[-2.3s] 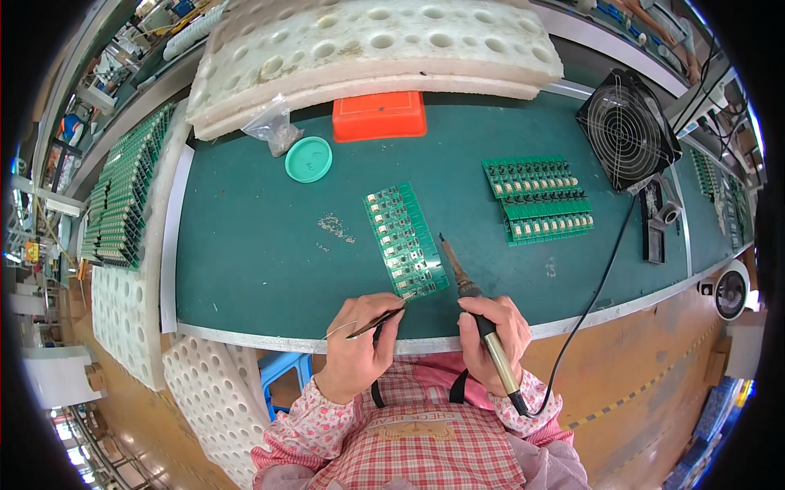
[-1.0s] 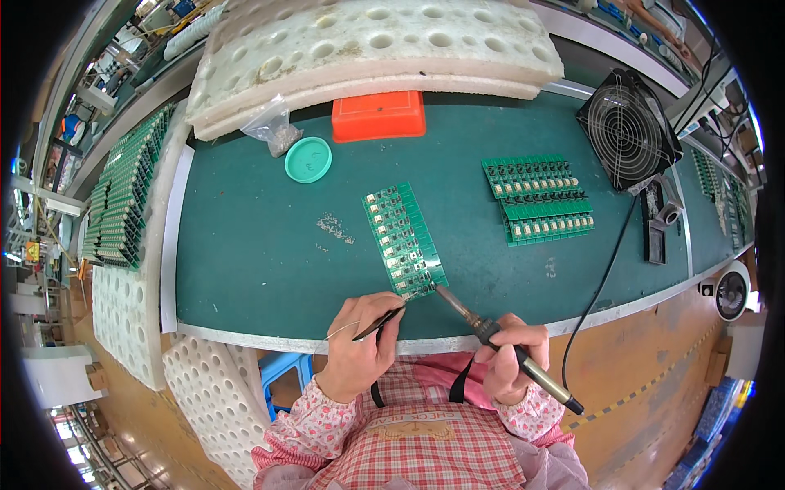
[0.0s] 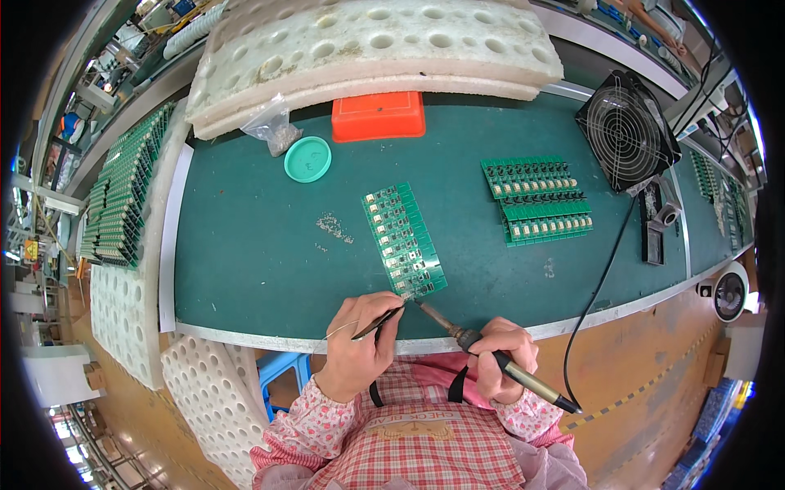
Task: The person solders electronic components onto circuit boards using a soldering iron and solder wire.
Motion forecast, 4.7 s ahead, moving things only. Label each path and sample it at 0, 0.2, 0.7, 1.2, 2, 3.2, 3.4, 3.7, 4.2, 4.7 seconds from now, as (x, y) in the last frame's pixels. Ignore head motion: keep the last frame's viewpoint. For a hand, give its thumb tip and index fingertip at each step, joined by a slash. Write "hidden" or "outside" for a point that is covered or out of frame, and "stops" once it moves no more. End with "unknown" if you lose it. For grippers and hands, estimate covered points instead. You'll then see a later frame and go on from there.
soldering iron: (493, 353) (483, 358) (472, 365) (488, 360) (443, 266) (558, 363) (549, 369) (540, 366) (532, 368) (538, 380)
green circuit board panel: (404, 241) (404, 241) (404, 241) (404, 241) (403, 236) (452, 247) stops
metal tweezers: (378, 322) (378, 323) (379, 323) (350, 320) (305, 315) (313, 294) stops
solder wire: (350, 323) (350, 323) (350, 323) (315, 324) (261, 324) (400, 329) (412, 330) stops
right hand: (472, 351)/(480, 346) (457, 351)/(463, 346) (451, 354)/(452, 352) (464, 348)/(471, 344) (415, 296)/(442, 230) (539, 353)/(544, 341) (529, 359)/(538, 352) (519, 352)/(527, 348) (512, 353)/(517, 350) (519, 362)/(522, 365)

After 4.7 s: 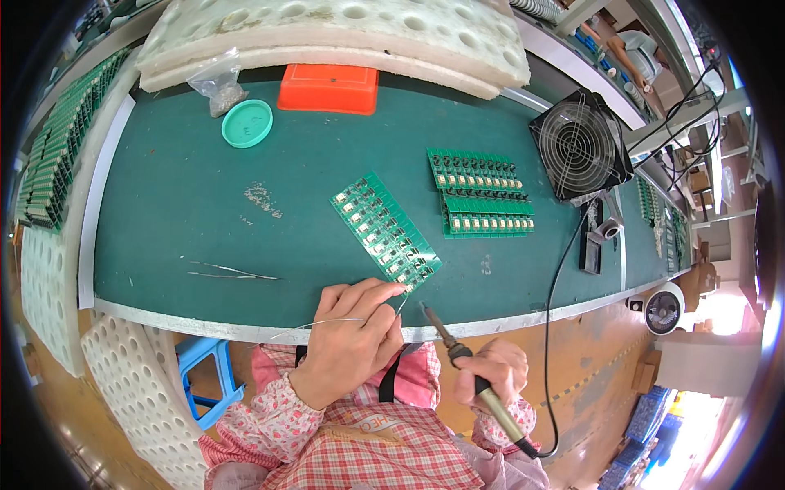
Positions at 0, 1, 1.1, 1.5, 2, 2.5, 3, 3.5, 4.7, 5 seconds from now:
soldering iron: (476, 379) (465, 358) (457, 363) (471, 366) (511, 316) (501, 305) (509, 310) (505, 324) (492, 343) (479, 341)
solder wire: (341, 320) (340, 312) (339, 312) (336, 312) (338, 311) (336, 308) (335, 310) (337, 314) (327, 300) (332, 299)
left hand: (394, 321)/(383, 325) (394, 312)/(383, 316) (394, 312)/(383, 316) (391, 313)/(379, 319) (390, 312)/(380, 319) (388, 310)/(381, 310) (386, 311)/(377, 317) (393, 319)/(386, 318) (383, 303)/(374, 306) (388, 301)/(380, 300)
right hand: (454, 360)/(459, 363) (443, 336)/(447, 334) (440, 339)/(440, 338) (446, 342)/(452, 341) (509, 302)/(500, 305) (490, 285)/(485, 296) (512, 291)/(497, 301) (509, 308)/(494, 316) (470, 320)/(480, 320) (449, 325)/(459, 322)

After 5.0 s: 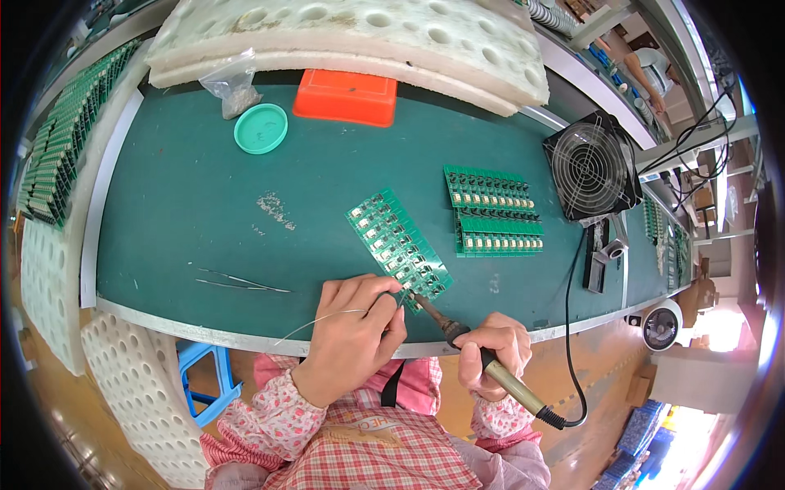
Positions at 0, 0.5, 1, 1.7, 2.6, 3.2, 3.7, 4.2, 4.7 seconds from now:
soldering iron: (486, 359) (458, 369) (492, 369) (480, 366) (452, 372) (474, 364) (463, 364) (496, 360) (482, 365)
green circuit board panel: (400, 249) (396, 247) (388, 248) (390, 254) (390, 255) (390, 255) (391, 256) (390, 257) (389, 267)
solder wire: (341, 311) (341, 313) (342, 315) (338, 317) (337, 318) (335, 316) (336, 315) (332, 311) (319, 314)
left hand: (397, 315)/(389, 313) (400, 315)/(387, 319) (399, 316)/(393, 311) (390, 314)/(381, 317) (389, 313)/(384, 311) (391, 312)/(383, 314) (392, 311)/(383, 314) (389, 310)/(377, 317) (375, 314)/(363, 320)
right hand: (458, 343)/(467, 339) (434, 345)/(445, 347) (465, 351)/(474, 350) (452, 349)/(463, 346) (426, 349)/(435, 349) (445, 342)/(456, 341) (436, 341)/(447, 340) (474, 343)/(481, 344) (449, 343)/(462, 345)

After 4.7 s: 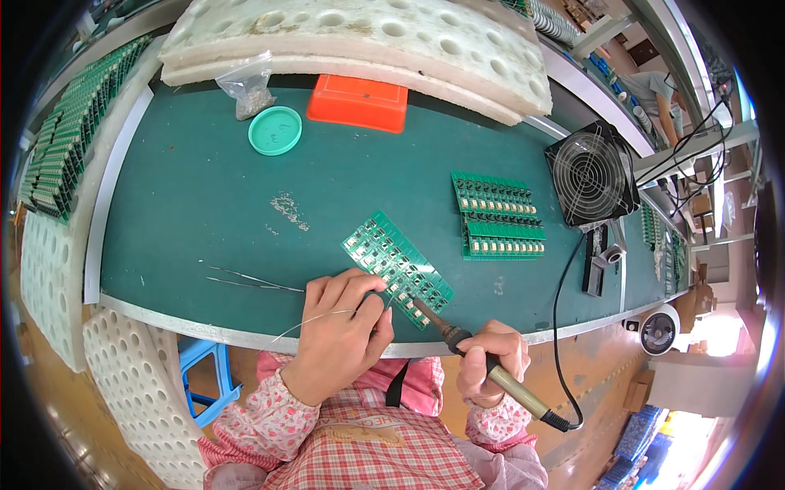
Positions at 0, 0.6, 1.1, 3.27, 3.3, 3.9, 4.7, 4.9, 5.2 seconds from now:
soldering iron: (488, 363) (461, 361) (437, 378) (445, 371) (449, 373) (477, 358) (448, 356) (438, 365) (445, 368)
left hand: (383, 314)/(372, 320) (388, 314)/(381, 312) (385, 315)/(380, 310) (379, 306)/(371, 302) (379, 307)/(371, 303) (385, 319)/(375, 316) (377, 306)/(372, 293) stops
right hand: (456, 342)/(469, 343) (434, 342)/(446, 340) (418, 354)/(424, 355) (414, 347)/(424, 349) (418, 348)/(429, 350) (448, 336)/(461, 335) (417, 333)/(431, 333) (412, 337)/(423, 339) (413, 341)/(423, 343)

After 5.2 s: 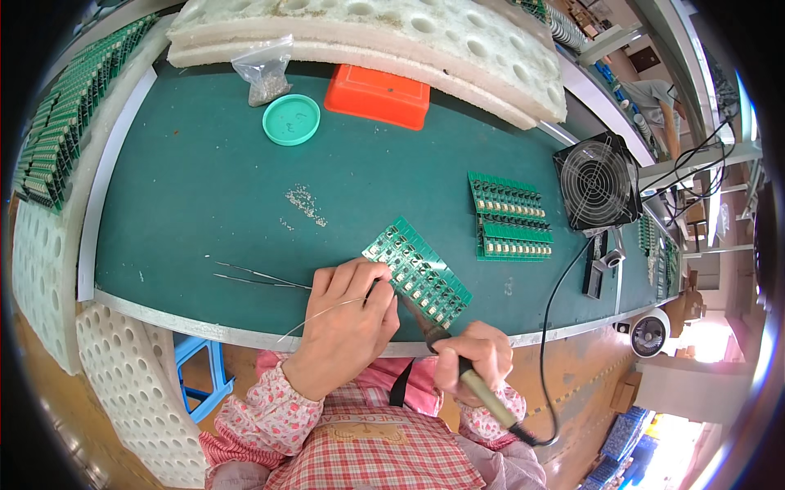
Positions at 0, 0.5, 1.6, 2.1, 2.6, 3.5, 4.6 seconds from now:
soldering iron: (462, 366) (456, 341) (460, 350) (439, 363) (466, 358) (460, 350) (460, 357)
solder wire: (335, 306) (360, 341) (326, 304) (328, 303) (328, 302) (323, 298) (322, 301)
left hand: (387, 305)/(386, 292) (401, 343)/(399, 341) (381, 300)/(374, 305) (382, 301)/(376, 299) (380, 299)/(373, 305) (376, 294)/(370, 291) (373, 295)/(369, 293)
right hand: (430, 340)/(442, 342) (423, 335)/(432, 322) (429, 330)/(443, 327) (415, 337)/(423, 336) (438, 345)/(450, 341) (427, 331)/(443, 327) (424, 337)/(440, 334)

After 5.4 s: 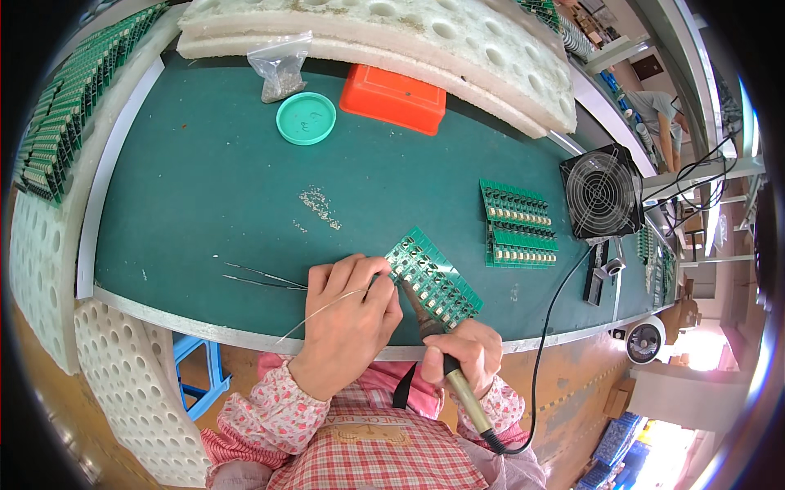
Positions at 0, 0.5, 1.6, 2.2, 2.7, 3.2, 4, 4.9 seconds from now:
soldering iron: (449, 364) (485, 354) (463, 349) (452, 347) (446, 355) (453, 348) (473, 353) (475, 296)
solder wire: (334, 301) (331, 298) (327, 292) (328, 298) (328, 298) (328, 297) (325, 293) (314, 301)
left hand: (386, 296)/(383, 294) (385, 296)/(382, 291) (376, 287)/(375, 283) (377, 289)/(379, 280) (375, 290)/(378, 281) (377, 289)/(380, 280) (374, 286)/(373, 282) (371, 296)/(368, 303)
right hand: (424, 337)/(437, 334) (453, 332)/(468, 330) (433, 333)/(440, 327) (424, 329)/(428, 321) (421, 336)/(425, 329) (424, 328)/(431, 321) (442, 338)/(448, 331) (428, 310)/(476, 269)

